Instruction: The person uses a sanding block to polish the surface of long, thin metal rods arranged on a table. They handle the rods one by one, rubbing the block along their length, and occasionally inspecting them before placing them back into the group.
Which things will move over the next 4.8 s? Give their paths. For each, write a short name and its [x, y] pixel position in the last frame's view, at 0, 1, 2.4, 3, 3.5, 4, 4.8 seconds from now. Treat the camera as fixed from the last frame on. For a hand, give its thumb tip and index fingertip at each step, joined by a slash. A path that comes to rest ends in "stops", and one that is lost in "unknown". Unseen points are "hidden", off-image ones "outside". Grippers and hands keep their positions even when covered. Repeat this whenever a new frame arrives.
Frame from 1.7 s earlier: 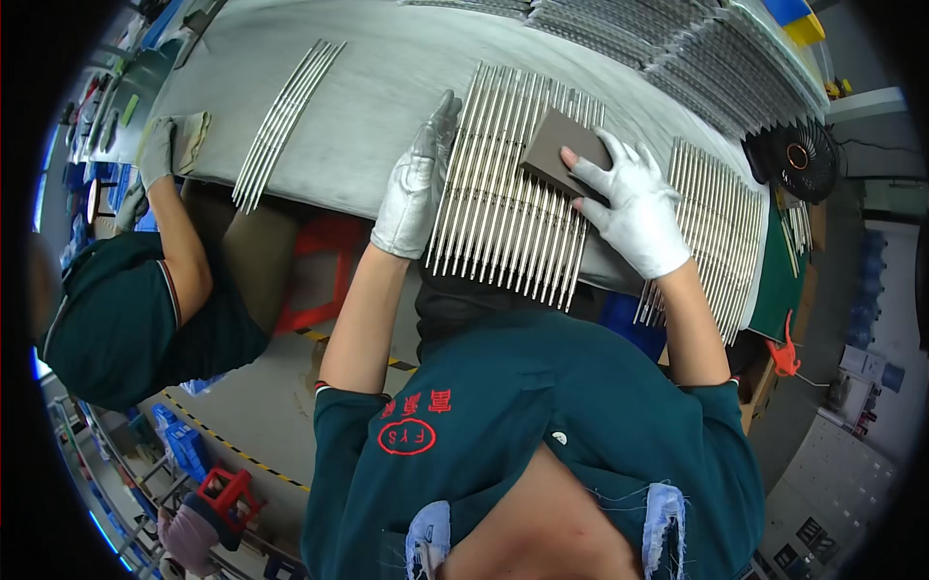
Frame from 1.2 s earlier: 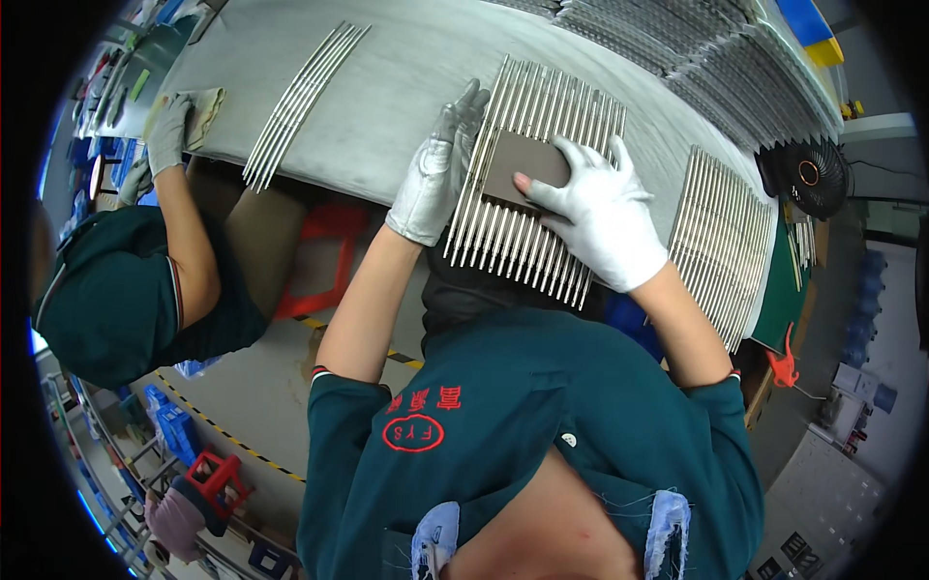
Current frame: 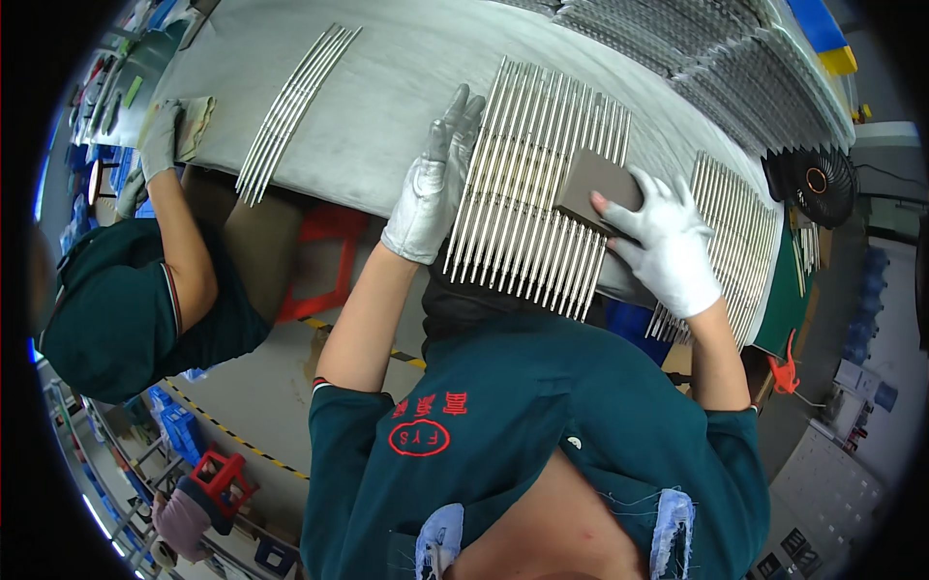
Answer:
brown sanding block: [599, 193] [729, 191] stops
bunch of thin metal rods: [539, 186] [541, 188] [530, 186] [582, 209] [579, 197] stops
left hand: [429, 120]/[467, 89] [419, 117]/[457, 93] [425, 116]/[463, 90] [413, 116]/[453, 91] [395, 116]/[437, 88] [515, 318]/[527, 210] [515, 314]/[540, 211]
right hand: [616, 240]/[593, 196] [547, 177]/[555, 110] [484, 156]/[483, 89] [542, 164]/[549, 95] [525, 199]/[524, 132] [583, 318]/[597, 234] [708, 216]/[737, 185]

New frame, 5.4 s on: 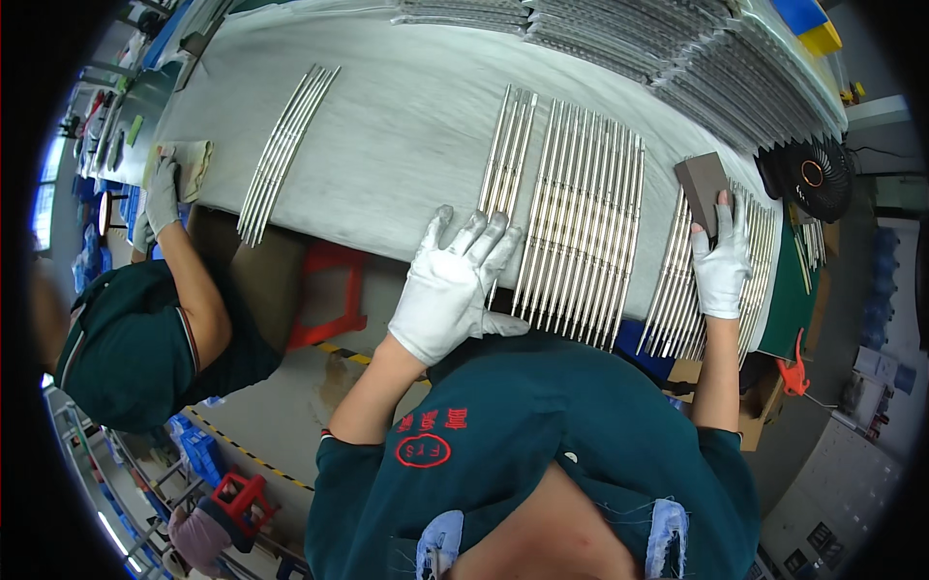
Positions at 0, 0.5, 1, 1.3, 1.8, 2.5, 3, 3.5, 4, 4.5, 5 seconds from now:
brown sanding block: [704, 191] [704, 190] [704, 190] [703, 190] [703, 190] [703, 191] [704, 190] [515, 75] [488, 55] [683, 181] [707, 211]
left hand: [518, 332]/[513, 225] [534, 339]/[527, 230] [496, 314]/[481, 216] [558, 342]/[562, 242] [512, 325]/[508, 230] [504, 299]/[482, 200] [532, 326]/[533, 226] [509, 322]/[510, 219] [513, 330]/[513, 230] [524, 342]/[524, 241] [531, 335]/[530, 232]

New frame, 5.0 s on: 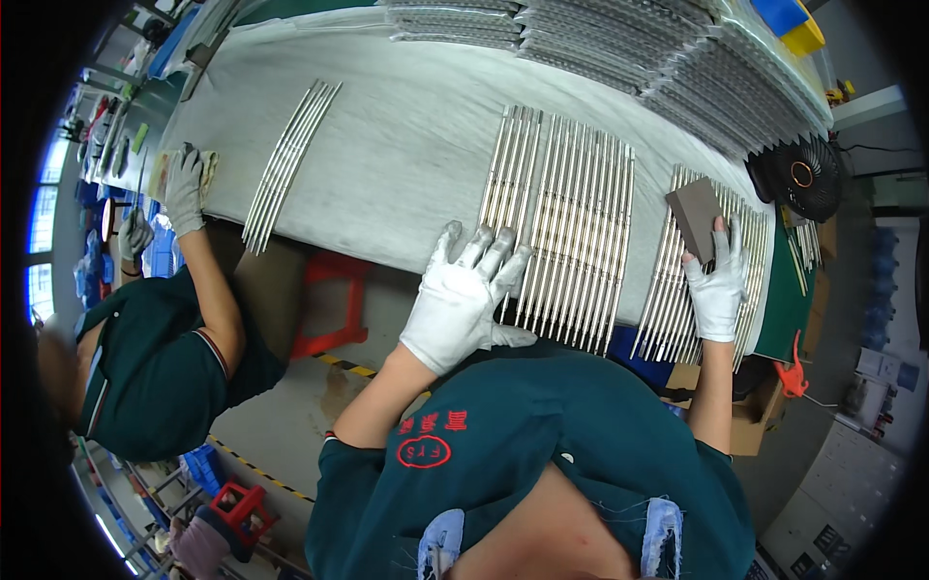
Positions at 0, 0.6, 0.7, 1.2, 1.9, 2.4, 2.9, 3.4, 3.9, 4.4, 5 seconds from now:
bunch of thin metal rods: [557, 226] [557, 228] [558, 229] [553, 229] [556, 226] [550, 226] [529, 224] [547, 227] [515, 218] stops
left hand: [526, 341]/[524, 242] [532, 347]/[534, 249] [540, 349]/[544, 254] [496, 331]/[492, 236] [507, 335]/[510, 243] [560, 353]/[577, 262] [519, 340]/[530, 247] [562, 353]/[575, 260] [541, 340]/[561, 249] [558, 358]/[586, 274] [563, 358]/[591, 273]

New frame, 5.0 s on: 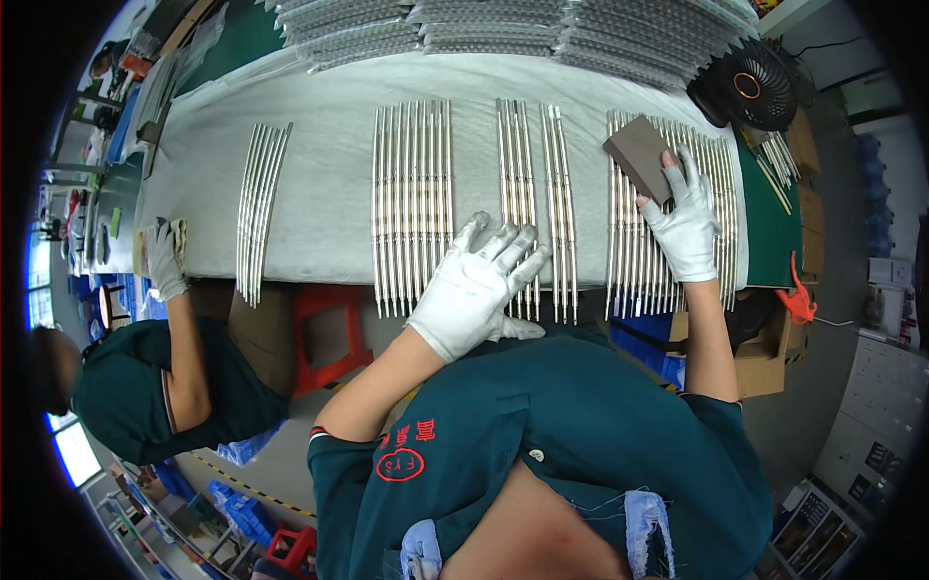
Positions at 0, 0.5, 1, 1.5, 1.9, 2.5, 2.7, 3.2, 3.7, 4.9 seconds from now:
brown sanding block: [642, 158] [642, 159] [640, 159] [642, 158] [642, 159] [661, 169] stops
bunch of thin metal rods: [447, 207] [451, 206] [454, 208] [444, 207] [444, 207] [445, 206] [444, 206] [447, 207] [450, 207] [483, 196]
left hand: [537, 334]/[543, 243] [535, 333]/[542, 242] [537, 334]/[552, 253] [532, 340]/[546, 259] [536, 326]/[540, 249] [527, 315]/[529, 249] [514, 321]/[502, 246] [502, 335]/[486, 243] [497, 332]/[477, 245] [518, 292]/[497, 203]
right hand: [640, 200]/[665, 155] [638, 200]/[666, 156] [640, 200]/[665, 154] [641, 197]/[665, 152] [641, 198]/[665, 154] [563, 285]/[580, 194] [520, 320]/[510, 235] [517, 328]/[502, 245] [515, 329]/[498, 247] [534, 306]/[525, 221]

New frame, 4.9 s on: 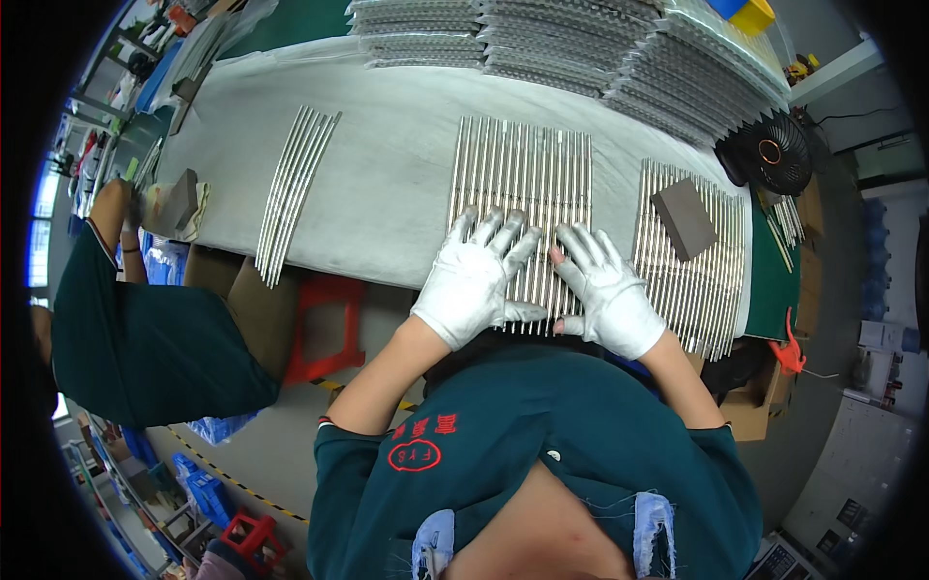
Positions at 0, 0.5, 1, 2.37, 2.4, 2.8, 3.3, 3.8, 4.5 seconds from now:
bunch of thin metal rods: [520, 220] [507, 220] [513, 220] [495, 225] [497, 227] [511, 227] [486, 222] [503, 220] [507, 246]
left hand: [539, 316]/[532, 229] [518, 293]/[508, 216] [533, 292]/[521, 214] [493, 188]/[490, 138] [499, 189]/[497, 139] [525, 194]/[524, 145] [482, 189]/[479, 137] [507, 138]/[504, 114] [485, 166]/[487, 134]
right hand: [551, 331]/[555, 249] [515, 326]/[515, 245] [531, 322]/[528, 248] [496, 228]/[493, 168] [502, 228]/[499, 169] [530, 231]/[524, 173] [486, 227]/[482, 169] [516, 143]/[519, 118] [531, 180]/[536, 145]

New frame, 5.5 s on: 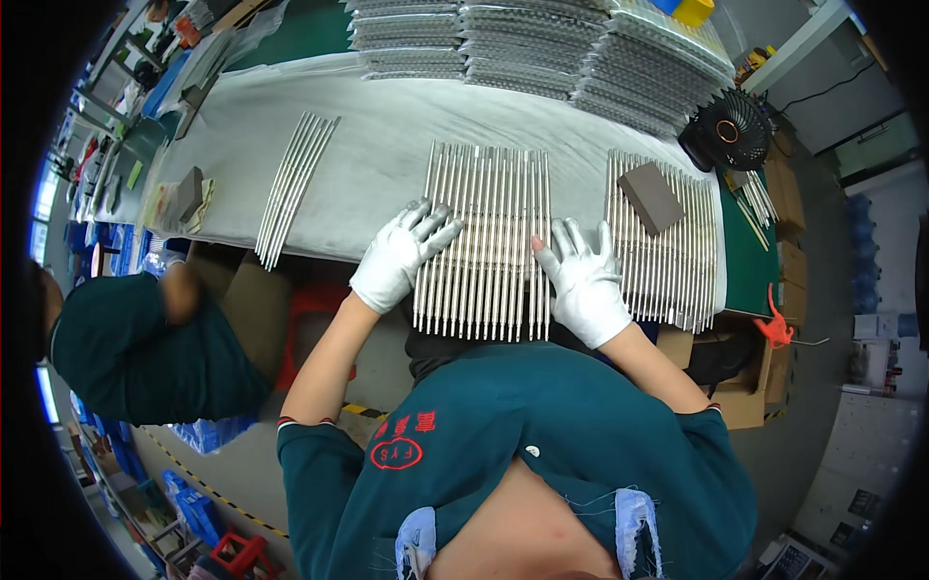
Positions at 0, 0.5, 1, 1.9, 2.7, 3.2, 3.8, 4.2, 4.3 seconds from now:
bunch of thin metal rods: [485, 239] [486, 241] [487, 241] [504, 239] [521, 237] [529, 206] [491, 85] [491, 99] [484, 128]
left hand: [424, 248]/[458, 219] [391, 269]/[429, 230] [518, 300]/[528, 230] [450, 255]/[457, 200] [532, 284]/[567, 283] [565, 215]/[569, 171] [517, 51]/[503, 35] [504, 51]/[497, 51] [500, 65]/[491, 66]
right hand: [560, 281]/[537, 238] [583, 301]/[556, 252] [589, 304]/[558, 259] [587, 293]/[553, 254] [568, 275]/[545, 233] [546, 226]/[532, 168] [491, 97]/[491, 96] [466, 158]/[464, 144] [463, 169]/[459, 169]

